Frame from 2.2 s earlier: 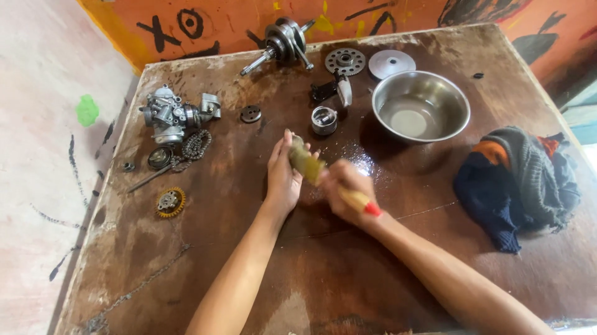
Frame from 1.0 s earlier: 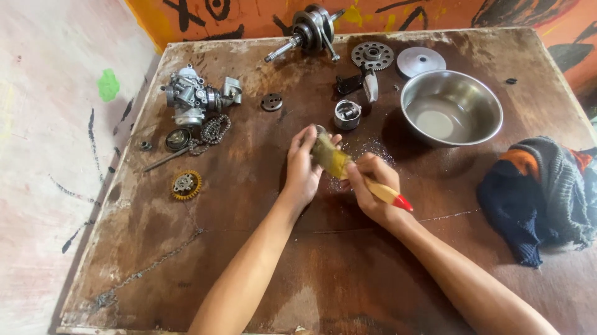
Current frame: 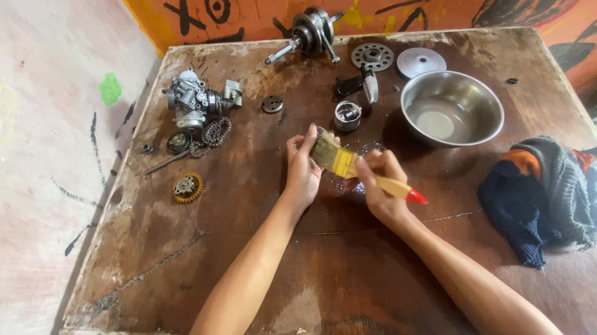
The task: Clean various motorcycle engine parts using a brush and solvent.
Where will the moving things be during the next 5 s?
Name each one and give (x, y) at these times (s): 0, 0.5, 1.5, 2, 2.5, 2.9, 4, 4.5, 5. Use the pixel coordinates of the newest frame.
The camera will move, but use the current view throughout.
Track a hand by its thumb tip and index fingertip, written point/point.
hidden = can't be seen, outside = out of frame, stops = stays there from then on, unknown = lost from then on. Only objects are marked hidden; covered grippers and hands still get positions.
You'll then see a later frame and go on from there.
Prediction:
wooden paintbrush with red tip: (364, 173) (363, 180) (363, 174) (370, 171) (370, 171) (358, 179) (376, 164) (369, 172) (372, 165)
small steel gear: (318, 139) (318, 139) (314, 146) (321, 143) (318, 143) (314, 143) (323, 149) (312, 151) (308, 149)
left hand: (311, 131)/(306, 134) (311, 130)/(311, 132) (302, 131)/(314, 132) (312, 131)/(326, 132) (306, 131)/(312, 135) (301, 129)/(307, 134) (315, 133)/(312, 134) (287, 130)/(310, 140) (326, 145)/(314, 135)
right hand: (361, 163)/(369, 169) (356, 169)/(364, 175) (356, 166)/(363, 171) (367, 163)/(374, 168) (364, 162)/(372, 166) (348, 172)/(357, 175) (376, 154)/(384, 157) (364, 163)/(374, 165) (364, 151)/(371, 155)

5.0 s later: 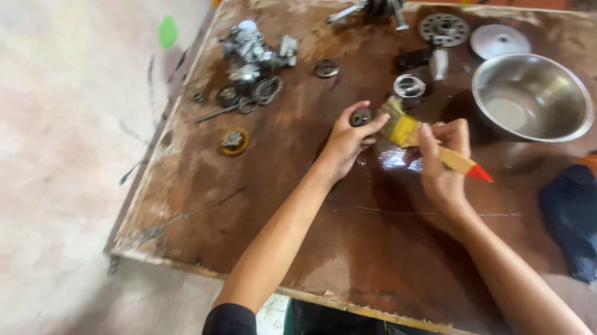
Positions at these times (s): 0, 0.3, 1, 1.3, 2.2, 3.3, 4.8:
wooden paintbrush with red tip: (431, 145) (361, 144) (224, 178) (232, 178) (413, 63) (380, 62) (570, 117)
small steel gear: (361, 117) (285, 131) (185, 200) (189, 196) (390, 63) (383, 73) (383, 73)
yellow gear with metal hub: (234, 140) (234, 140) (234, 140) (234, 140) (234, 140) (234, 140) (383, 119)
long frayed grey thread: (244, 190) (244, 190) (244, 190) (244, 190) (244, 190) (244, 190) (297, 197)
left hand: (381, 117)/(367, 104) (307, 134)/(290, 117) (206, 205)/(188, 189) (206, 199)/(189, 178) (395, 74)/(386, 12) (323, 101)/(324, 96) (371, 94)/(383, 123)
right hand: (426, 128)/(432, 134) (345, 127)/(351, 132) (203, 172)/(214, 177) (210, 170)/(221, 176) (403, 60)/(407, 63) (358, 41)/(380, 51) (557, 104)/(576, 112)

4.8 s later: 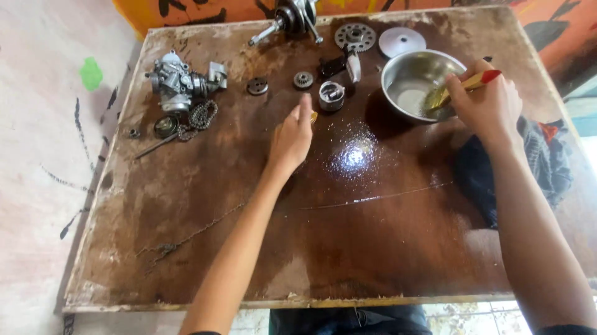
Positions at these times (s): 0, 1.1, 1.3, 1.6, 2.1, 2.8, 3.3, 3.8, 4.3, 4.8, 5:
wooden paintbrush with red tip: (461, 88) (214, 179) (273, 103) (406, 55) (450, 76) (480, 59) (461, 75) (380, 103) (367, 138) (360, 140) (359, 148)
yellow gear with metal hub: (312, 116) (8, 57) (144, 139) (314, 174) (159, 136) hidden hidden (302, 113) (317, 118) (314, 117) (311, 117)
long frayed grey thread: (244, 204) (219, 211) (215, 185) (283, 164) (221, 184) (217, 193) (215, 198) stops
left hand: (292, 95)/(314, 120) outside/(52, 41) (47, 109)/(159, 131) (294, 146)/(326, 160) (151, 121)/(171, 120) unknown
right hand: (449, 79)/(465, 84) (202, 170)/(197, 170) (253, 82)/(251, 96) (403, 24)/(400, 45) (432, 50)/(432, 75) (476, 35)/(477, 55) (453, 60)/(458, 73) (392, 88)/(392, 98) (362, 126)/(367, 133) (360, 131)/(366, 140) (359, 134)/(365, 143)

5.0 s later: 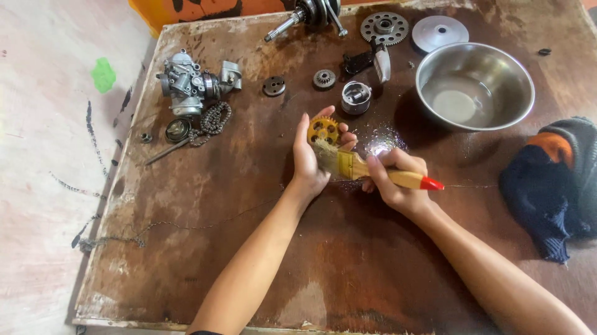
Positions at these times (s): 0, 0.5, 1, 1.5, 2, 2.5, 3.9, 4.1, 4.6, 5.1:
wooden paintbrush with red tip: (376, 171) (383, 166) (391, 157) (390, 156) (396, 148) (387, 155) (396, 141) (398, 143) (392, 149) (393, 143)
yellow gear with metal hub: (323, 132) (334, 128) (340, 127) (337, 125) (335, 128) (327, 126) (334, 125) (331, 128) (333, 122) (330, 130)
left hand: (305, 115)/(334, 109) (311, 114)/(334, 107) (321, 112)/(345, 96) (319, 116)/(343, 104) (321, 117)/(342, 99) (308, 116)/(330, 108) (300, 109)/(343, 110) (305, 113)/(340, 112) (307, 112)/(337, 102) (305, 113)/(333, 104)
right hand: (376, 155)/(383, 166) (383, 149)/(389, 162) (393, 142)/(396, 156) (393, 142)/(397, 156) (399, 138)/(403, 152) (394, 143)/(395, 152) (404, 131)/(405, 143) (404, 133)/(404, 146) (396, 137)/(397, 148) (398, 133)/(401, 146)

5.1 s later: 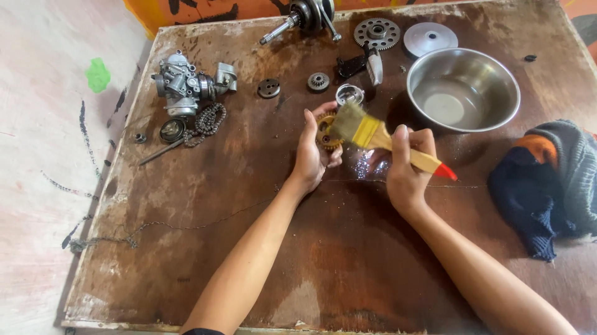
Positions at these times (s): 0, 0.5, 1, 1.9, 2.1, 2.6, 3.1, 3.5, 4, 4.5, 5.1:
wooden paintbrush with red tip: (390, 144) (393, 149) (386, 145) (381, 155) (383, 153) (380, 153) (377, 163) (384, 154) (385, 151) (375, 163) (391, 149)
yellow gear with metal hub: (329, 131) (330, 127) (330, 127) (326, 123) (324, 118) (320, 128) (330, 126) (333, 127) (334, 126) (319, 125) (325, 121)
left hand: (305, 114)/(332, 106) (312, 118)/(333, 109) (312, 117)/(337, 104) (307, 116)/(334, 107) (309, 112)/(334, 108) (305, 116)/(329, 112) (311, 113)/(340, 104) (314, 115)/(337, 103) (320, 116)/(331, 98) (317, 110)/(324, 113) (310, 113)/(324, 114)
right hand: (395, 135)/(398, 147) (399, 137)/(399, 153) (391, 140)/(394, 150) (388, 140)/(389, 153) (391, 137)/(395, 149) (390, 140)/(392, 150) (386, 144)/(388, 154) (388, 144)/(390, 151) (392, 140)/(394, 148) (384, 152)/(389, 159) (392, 145)/(396, 154)

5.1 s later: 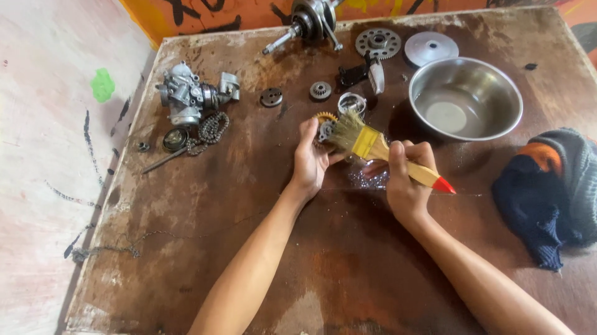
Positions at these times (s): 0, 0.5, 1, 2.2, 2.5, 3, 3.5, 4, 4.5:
wooden paintbrush with red tip: (390, 156) (377, 167) (374, 166) (377, 174) (385, 168) (382, 165) (385, 156) (513, 97) (501, 69)
yellow gear with metal hub: (325, 129) (328, 131) (328, 137) (320, 139) (323, 138) (328, 138) (332, 147) (332, 145) (329, 140)
left hand: (309, 122)/(324, 122) (306, 120)/(333, 111) (309, 123)/(341, 119) (286, 123)/(335, 127) (290, 123)/(339, 124) (295, 122)/(343, 126) (302, 124)/(348, 131) (305, 120)/(342, 128) (307, 121)/(340, 121)
right hand: (391, 152)/(395, 161) (378, 163)/(381, 168) (380, 160)/(385, 167) (385, 160)/(390, 170) (386, 161)/(389, 170) (382, 166)/(387, 172) (383, 157)/(389, 167) (501, 73)/(500, 95) (492, 51)/(491, 70)

